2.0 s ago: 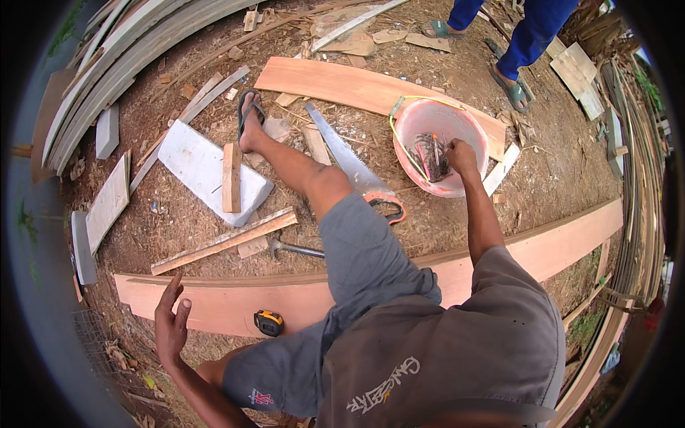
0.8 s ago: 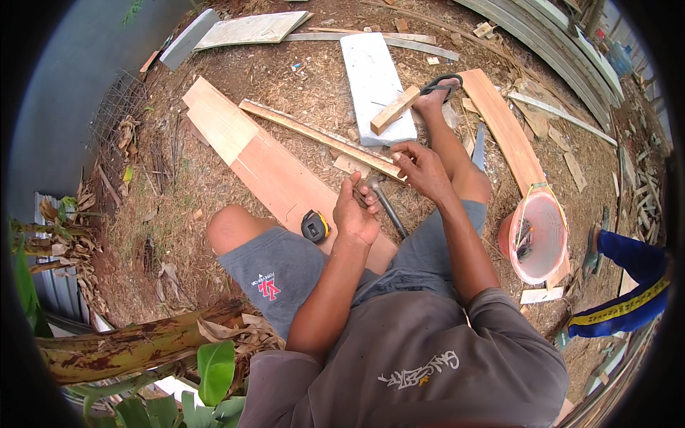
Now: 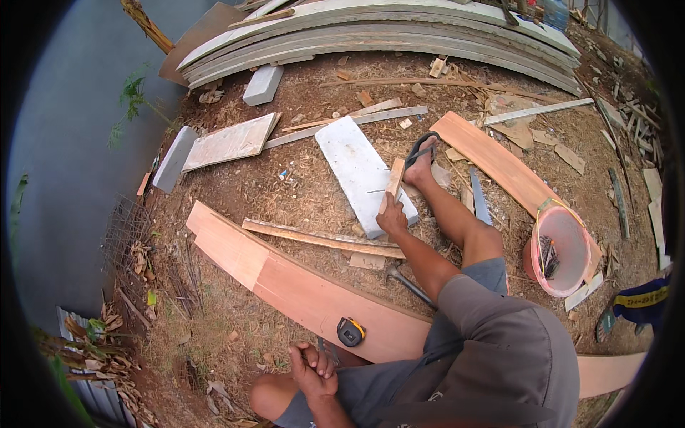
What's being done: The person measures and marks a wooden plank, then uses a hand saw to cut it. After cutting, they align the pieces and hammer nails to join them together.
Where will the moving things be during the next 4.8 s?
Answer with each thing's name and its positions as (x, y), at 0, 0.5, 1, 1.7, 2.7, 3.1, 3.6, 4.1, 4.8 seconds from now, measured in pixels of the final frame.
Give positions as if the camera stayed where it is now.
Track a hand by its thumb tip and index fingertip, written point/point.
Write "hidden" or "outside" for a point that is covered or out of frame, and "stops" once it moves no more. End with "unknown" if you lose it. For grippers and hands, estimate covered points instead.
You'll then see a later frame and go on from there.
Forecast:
claw hammer with dark metal handle: (412, 287) (412, 287) (412, 287) (412, 287) (404, 280) (411, 288) (411, 288) (411, 288) (397, 270)
short wooden block: (394, 182) (411, 192) (392, 283) hidden hidden hidden hidden hidden hidden
long narrow wooden batten: (324, 240) (324, 240) (324, 240) (324, 240) (324, 240) (329, 238) (336, 224) (422, 116) (424, 100)
small bunch of nails: (321, 353) (327, 351) hidden hidden (359, 373) (363, 372) (370, 368) (380, 362) (282, 411)
left hand: (287, 348)/(304, 348) (306, 336)/(325, 338) (316, 314)/(333, 320) (319, 310)/(331, 315) (351, 364)/(351, 351) (357, 364)/(359, 354) (363, 357)/(366, 348) (368, 345)/(369, 333) (268, 400)/(260, 383)
right hand: (376, 215)/(389, 190) (412, 195)/(416, 190) (408, 265)/(405, 270) (538, 154)/(533, 146) (407, 284)/(412, 277) (413, 260)/(411, 246) (424, 276)/(426, 261) (434, 214)/(432, 199) (386, 270)/(392, 270)

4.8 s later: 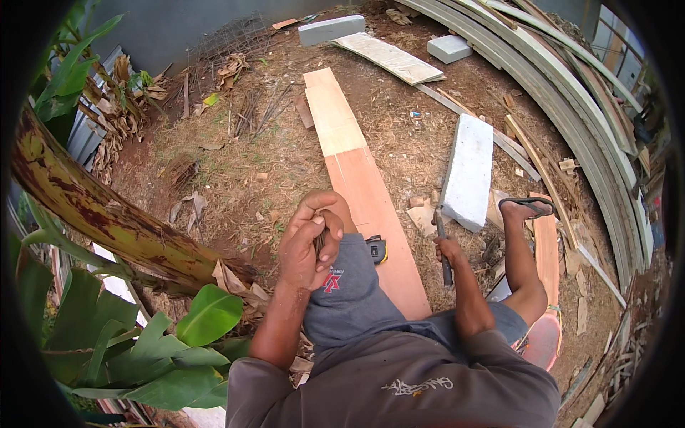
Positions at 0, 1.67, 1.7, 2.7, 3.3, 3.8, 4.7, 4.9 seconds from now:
claw hammer with dark metal handle: (443, 244) (402, 128) (401, 130) (380, 118) (377, 125) (382, 131) (375, 98) (391, 86)
left hand: (322, 218)/(334, 199) (356, 139)/(353, 141) (356, 141)/(354, 142) (362, 142)/(361, 144) (363, 143)/(362, 145) (364, 146)/(362, 147) (328, 150)/(322, 163) (328, 149)/(323, 162)
right hand: (434, 238)/(437, 242) (396, 134)/(399, 134) (396, 136)/(398, 138) (380, 128)/(383, 123) (379, 134)/(381, 126) (384, 139)/(388, 133) (380, 112)/(384, 103) (380, 111)/(387, 96)

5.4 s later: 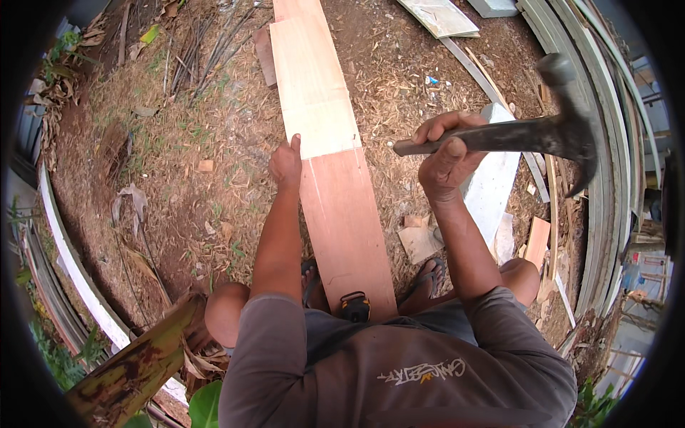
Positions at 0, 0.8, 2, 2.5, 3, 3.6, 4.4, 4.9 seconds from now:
claw hammer with dark metal handle: (503, 137) (416, 125) (410, 167) (414, 182) (403, 197) (363, 188) (321, 152) (346, 118)
steel nail: hidden hidden hidden (395, 221) (306, 169) (296, 142) (297, 146) (299, 150)
left hand: (298, 136)/(290, 148) (298, 135)/(290, 150) (370, 168)/(371, 160) (393, 220)/(395, 214) (310, 171)/(308, 164) (296, 144)/(295, 141) (297, 148)/(296, 144) (309, 163)/(297, 147)
right hand: (432, 134)/(438, 114) (414, 152)/(420, 144) (396, 199)/(399, 186) (400, 213)/(405, 196) (392, 222)/(397, 212) (359, 213)/(367, 201) (327, 177)/(341, 164) (327, 161)/(341, 145)

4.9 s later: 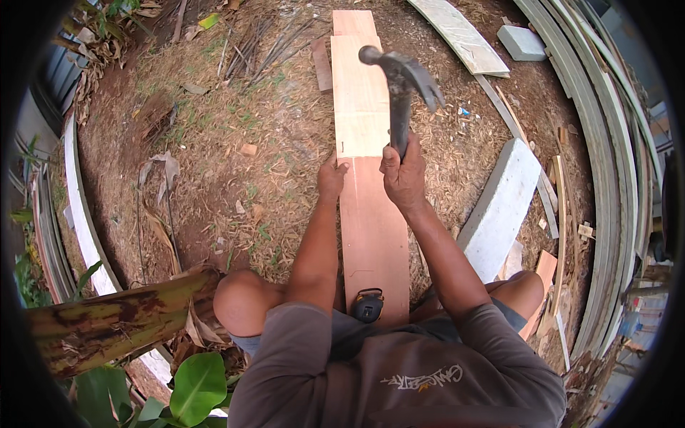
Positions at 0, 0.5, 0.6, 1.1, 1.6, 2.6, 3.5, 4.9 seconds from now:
claw hammer with dark metal handle: (399, 120) (436, 125) (392, 168) (423, 167) (451, 172) (458, 145) (390, 154) (380, 288)
black and yellow tape measure: (367, 306) (367, 306) (367, 306) (367, 306) (367, 306) (367, 306) (367, 306) (384, 316)
left hand: (349, 165)/(340, 149) (349, 170)/(338, 150) (348, 172)/(338, 152) (348, 174)/(340, 156) (349, 171)/(341, 155) (353, 169)/(344, 157) (352, 169)/(345, 158) (273, 97)/(280, 98)
right hand: (380, 151)/(390, 143) (403, 158)/(401, 146) (382, 178)/(390, 168) (386, 178)/(398, 164) (397, 175)/(403, 162) (403, 163)/(410, 145) (383, 185)/(392, 180) (385, 314)/(388, 293)

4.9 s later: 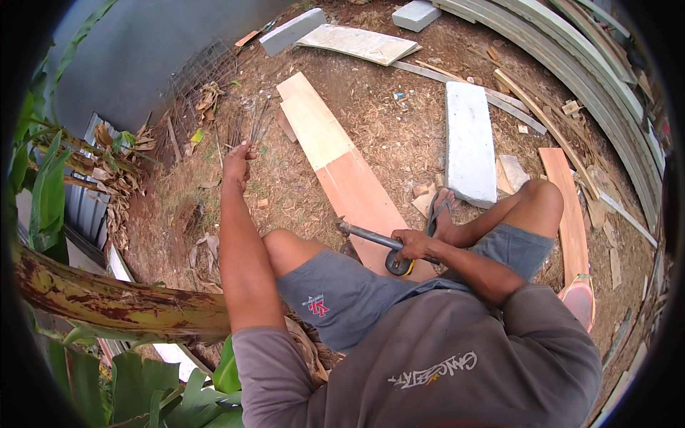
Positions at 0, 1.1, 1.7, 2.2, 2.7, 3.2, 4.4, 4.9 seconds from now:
claw hammer with dark metal handle: (383, 241) (454, 124) (316, 57) (282, 94) (268, 106) (299, 86) (326, 106) (354, 91)
black and yellow tape measure: (399, 263) (478, 166) stops
left hand: (245, 142)/(250, 143) (299, 140)/(296, 149) (311, 129)/(300, 137) (315, 130)/(307, 139) (316, 128)/(306, 136) (316, 129)/(309, 138) (319, 121)/(329, 126) (319, 99)/(321, 100)
right hand: (398, 260)/(395, 245) (469, 134)/(464, 127) (323, 68)/(323, 65) (289, 92)/(286, 88) (271, 99)/(268, 100) (300, 89)/(303, 88) (324, 123)/(329, 120) (340, 102)/(349, 100)

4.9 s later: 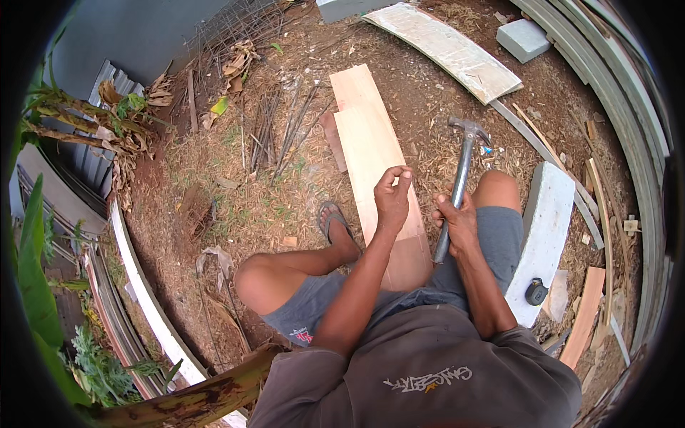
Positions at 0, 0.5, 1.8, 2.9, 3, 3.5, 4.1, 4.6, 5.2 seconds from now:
claw hammer with dark metal handle: (460, 182) (427, 152) (358, 114) (396, 111) (405, 111) (422, 128) (410, 126) (373, 101) (374, 85)
steel nail: (408, 174) (328, 125) (344, 124) (339, 120) stops
left hand: (405, 171)/(407, 168) (329, 127)/(330, 126) (344, 125)/(344, 124) (329, 104)/(325, 97) (323, 106)/(319, 97) (339, 97)/(349, 101) (344, 98)/(361, 106) (348, 99)/(359, 109) (346, 103)/(357, 111)
right hand: (438, 196)/(447, 187) (419, 187)/(426, 170) (366, 130)/(364, 111) (388, 128)/(393, 125) (398, 126)/(403, 123) (417, 145)/(422, 139) (406, 145)/(415, 137) (376, 122)/(384, 115) (364, 117)/(369, 104)

